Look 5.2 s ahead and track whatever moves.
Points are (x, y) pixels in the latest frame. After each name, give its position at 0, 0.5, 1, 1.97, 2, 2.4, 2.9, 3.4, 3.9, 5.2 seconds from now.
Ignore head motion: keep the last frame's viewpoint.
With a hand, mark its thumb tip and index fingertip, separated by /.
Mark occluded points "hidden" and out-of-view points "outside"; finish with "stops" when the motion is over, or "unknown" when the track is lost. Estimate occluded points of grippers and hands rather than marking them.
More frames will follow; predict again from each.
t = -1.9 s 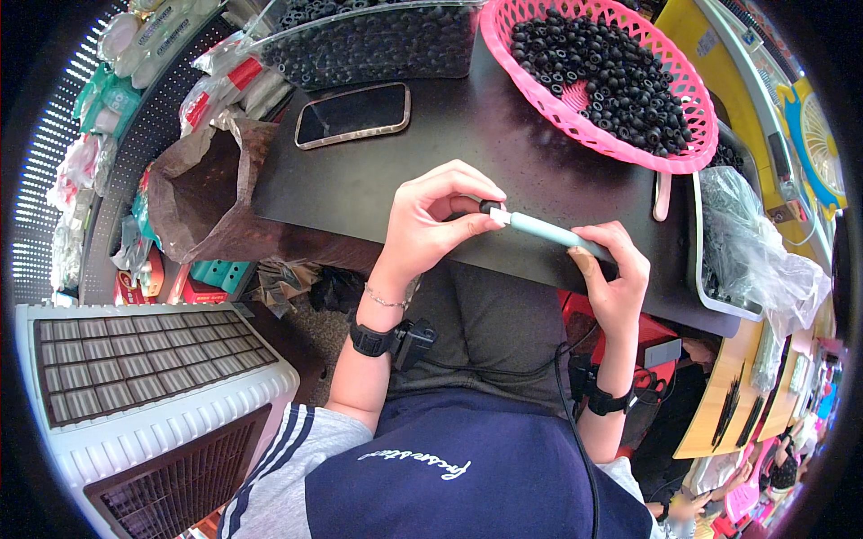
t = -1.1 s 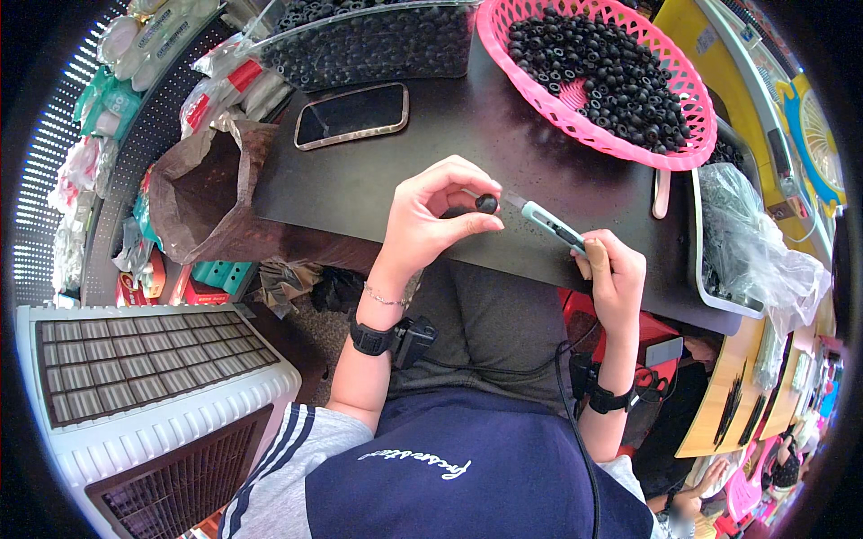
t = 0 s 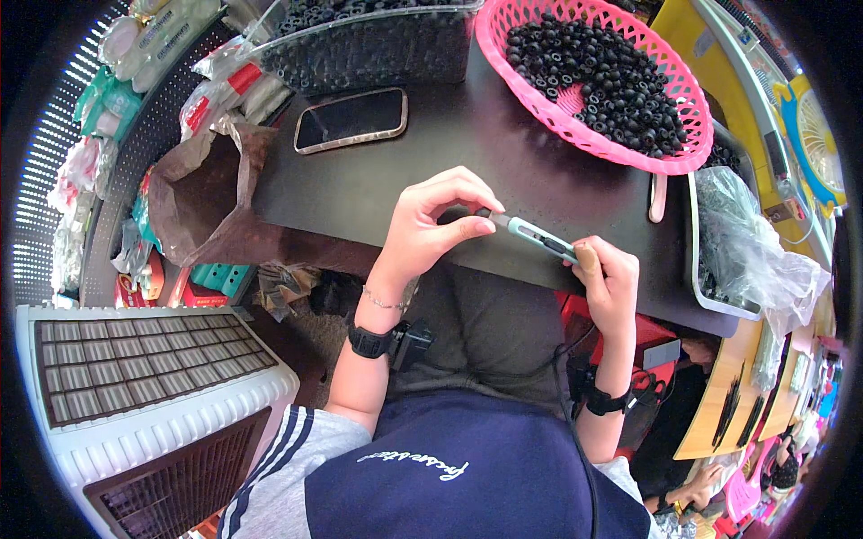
light blue utility knife: (545, 240) (552, 237) (544, 229) (559, 204) (562, 203) (587, 209) (566, 219) stops
small black plastic cap: (484, 214) (455, 185) hidden hidden hidden hidden hidden hidden hidden hidden
small black plastic cap: hidden hidden hidden (592, 59) (596, 62) (514, 171) (513, 179) (521, 188) (520, 186) (516, 199)
left hand: (495, 230)/(498, 209) (450, 172)/(457, 172) outside (586, 80)/(581, 63) (595, 75)/(591, 57) (518, 183)/(512, 150) (513, 189)/(518, 157) (523, 207)/(525, 174) (522, 203)/(524, 169) (529, 218)/(514, 184)
right hand: (575, 249)/(573, 254) (585, 245)/(577, 259) (576, 240)/(576, 254) (575, 235)/(582, 234) (578, 234)/(585, 232) (594, 235)/(599, 226) (576, 238)/(590, 235) (575, 242)/(587, 239) (576, 242)/(588, 239) (586, 243)/(584, 245)

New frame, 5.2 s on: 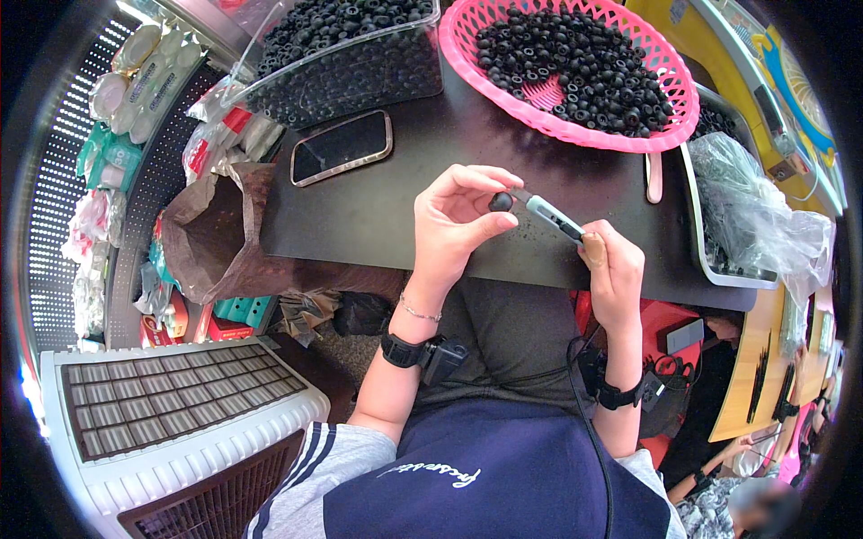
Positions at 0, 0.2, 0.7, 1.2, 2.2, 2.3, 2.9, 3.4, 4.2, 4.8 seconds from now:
small black plastic cap: (500, 202) (501, 205) (501, 207) (498, 206) (509, 195) (508, 195) (492, 182) (490, 186) (491, 188) (490, 172)
left hand: (516, 219)/(497, 187) (518, 224)/(496, 193) (520, 224)/(495, 192) (514, 228)/(492, 197) (514, 215)/(501, 171) (514, 213)/(502, 170) (494, 192)/(501, 161) (482, 192)/(506, 170) (488, 198)/(505, 172) (487, 184)/(489, 151)

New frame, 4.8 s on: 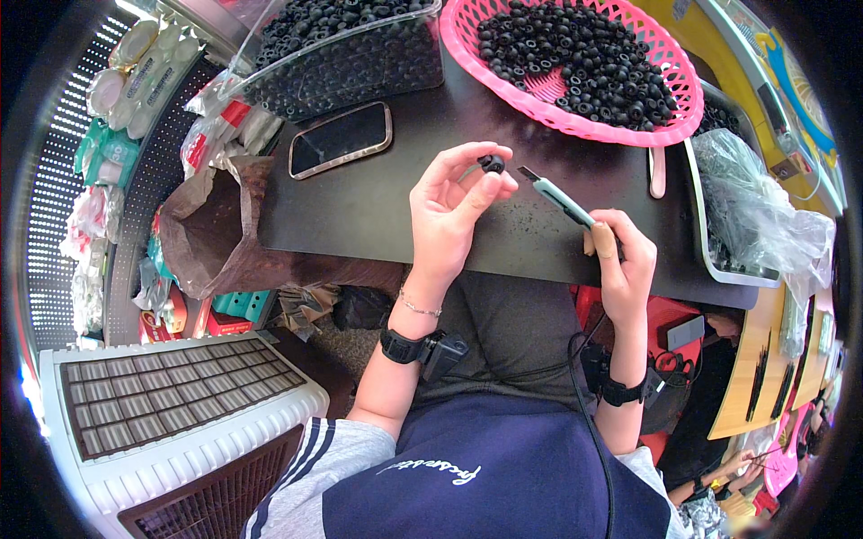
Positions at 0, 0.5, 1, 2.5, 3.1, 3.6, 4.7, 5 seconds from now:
light blue utility knife: (566, 203) (566, 203) (568, 204) (564, 201) (557, 207) (581, 201) (586, 184) (582, 191)
small black plastic cap: (492, 164) (496, 161) (494, 170) (357, 63) hidden hidden hidden hidden
left hand: (489, 176)/(491, 143) (493, 170)/(496, 135) (496, 182)/(504, 145) (356, 65)/(362, 45) outside (517, 65)/(516, 53) (509, 167)/(503, 142) (507, 171)/(508, 141)
right hand: (593, 225)/(590, 224) (593, 225)/(590, 223) (595, 225)/(590, 223) (594, 222)/(586, 223) (587, 226)/(580, 224) (606, 223)/(592, 220) (600, 213)/(600, 203) (595, 219)/(598, 204)

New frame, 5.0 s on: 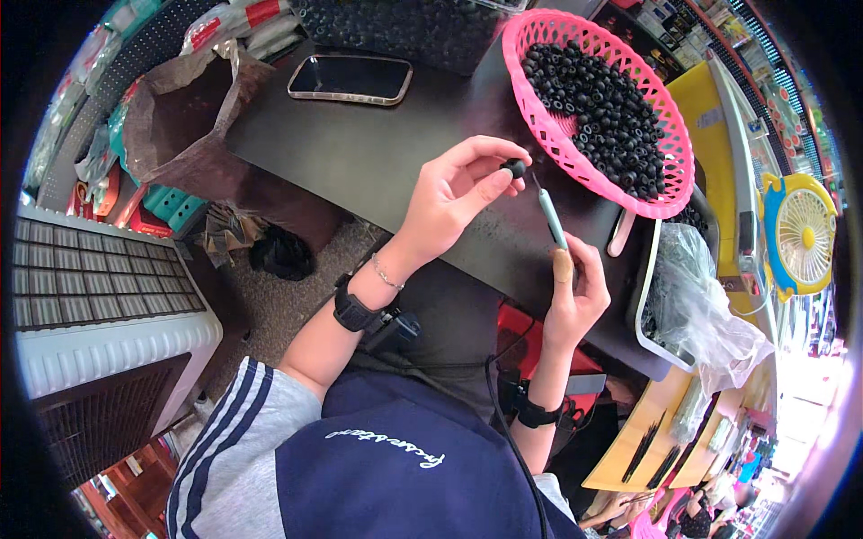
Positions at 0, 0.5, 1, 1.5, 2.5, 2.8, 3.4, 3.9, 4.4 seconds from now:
small black plastic cap: (514, 168) (518, 176) (510, 183) (507, 183) (508, 192) (509, 195) (504, 173) (520, 179) (515, 161)
left hand: (508, 175)/(518, 151) (513, 184)/(529, 161) (517, 206)/(523, 171) (516, 204)/(520, 177) unknown

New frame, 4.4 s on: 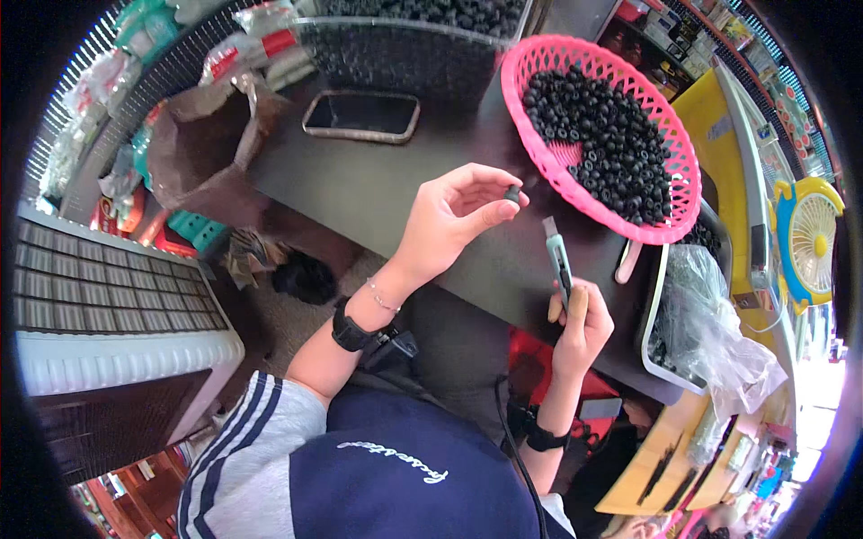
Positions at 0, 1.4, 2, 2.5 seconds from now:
light blue utility knife: (560, 265) (598, 270) (574, 254) (559, 247)
left hand: (509, 201)/(511, 173) (563, 161)/(563, 146) (523, 223)/(521, 201) (517, 223)/(519, 196)
right hand: (574, 285)/(560, 281) (605, 294)/(574, 297) (582, 281)/(568, 278) (565, 277)/(565, 267)

